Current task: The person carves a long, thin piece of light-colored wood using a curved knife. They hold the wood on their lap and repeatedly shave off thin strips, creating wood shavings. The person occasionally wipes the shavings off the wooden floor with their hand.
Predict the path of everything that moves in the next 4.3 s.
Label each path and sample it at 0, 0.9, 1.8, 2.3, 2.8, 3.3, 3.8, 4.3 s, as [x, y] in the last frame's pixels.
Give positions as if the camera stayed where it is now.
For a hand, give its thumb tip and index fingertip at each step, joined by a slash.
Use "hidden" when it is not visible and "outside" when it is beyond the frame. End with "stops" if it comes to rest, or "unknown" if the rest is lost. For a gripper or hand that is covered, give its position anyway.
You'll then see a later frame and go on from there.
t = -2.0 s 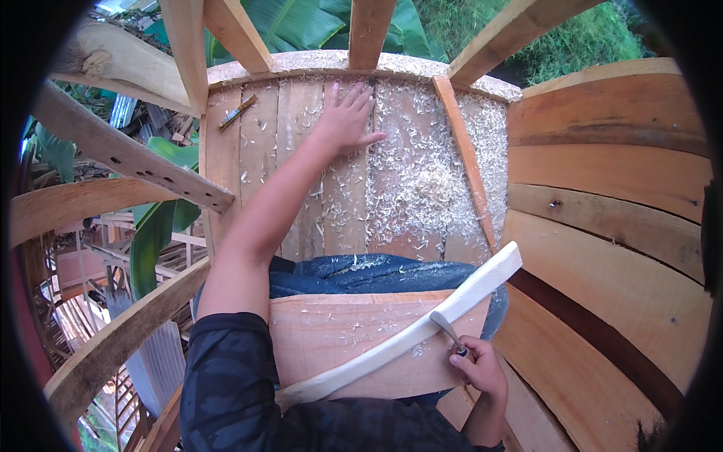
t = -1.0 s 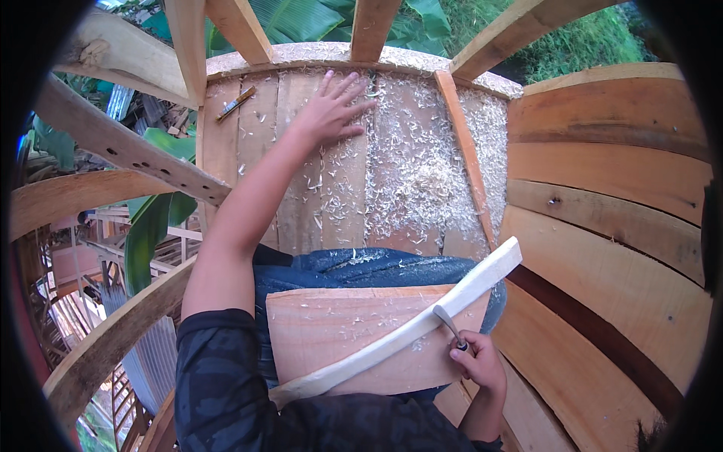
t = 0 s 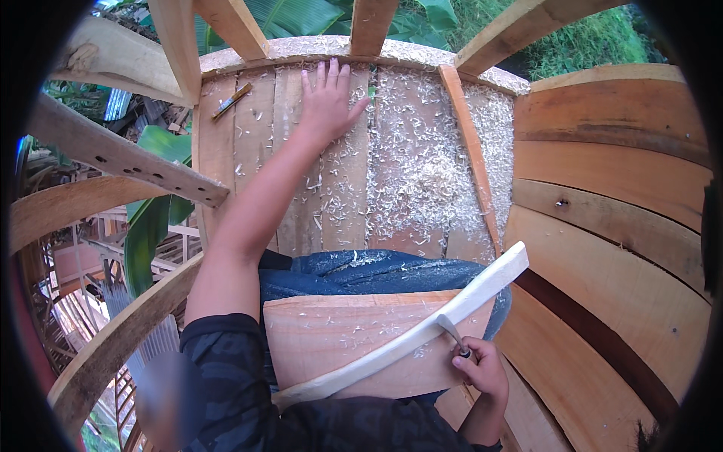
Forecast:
left hand: [370, 100]/[349, 66] [388, 117]/[376, 80] [372, 94]/[353, 62] [395, 135]/[402, 100] [371, 116]/[371, 102] [384, 115]/[384, 91] [401, 125]/[402, 87] [423, 125]/[414, 83]

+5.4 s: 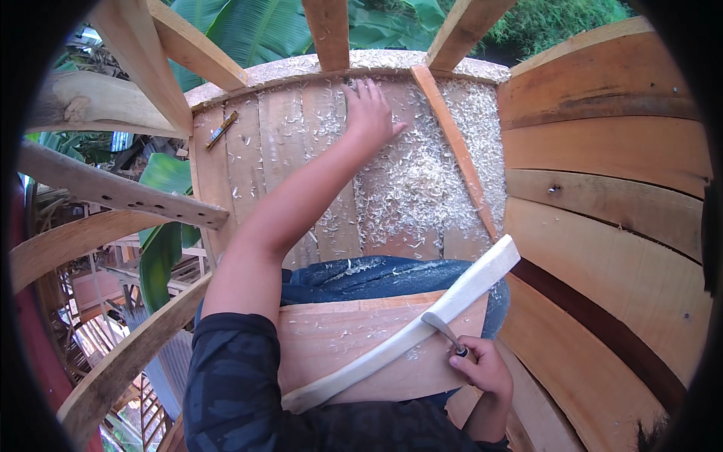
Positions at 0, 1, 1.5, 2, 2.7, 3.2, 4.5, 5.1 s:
left hand: [399, 124]/[377, 83] [403, 129]/[388, 86] [353, 121]/[320, 85] [327, 113]/[308, 83] [321, 210]/[329, 170] [359, 162]/[367, 119] [360, 219]/[385, 195] [370, 226]/[393, 207]

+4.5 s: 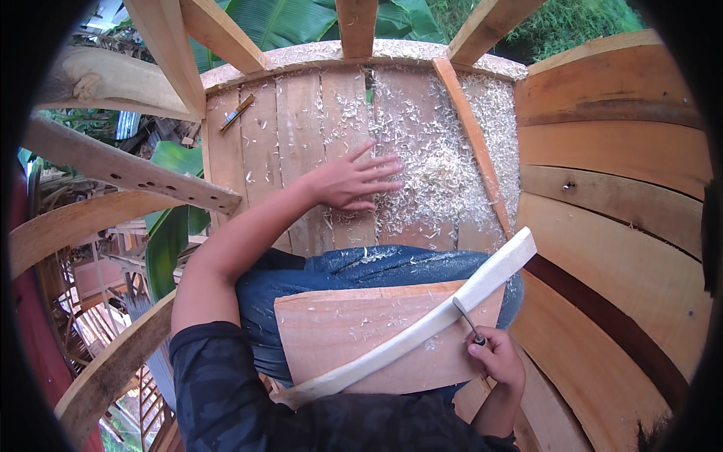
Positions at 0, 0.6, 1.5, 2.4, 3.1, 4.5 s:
left hand: [377, 207]/[402, 185] [386, 215]/[409, 197] [386, 212]/[411, 191] [389, 198]/[395, 176] [375, 150]/[373, 132] [380, 145]/[378, 117]

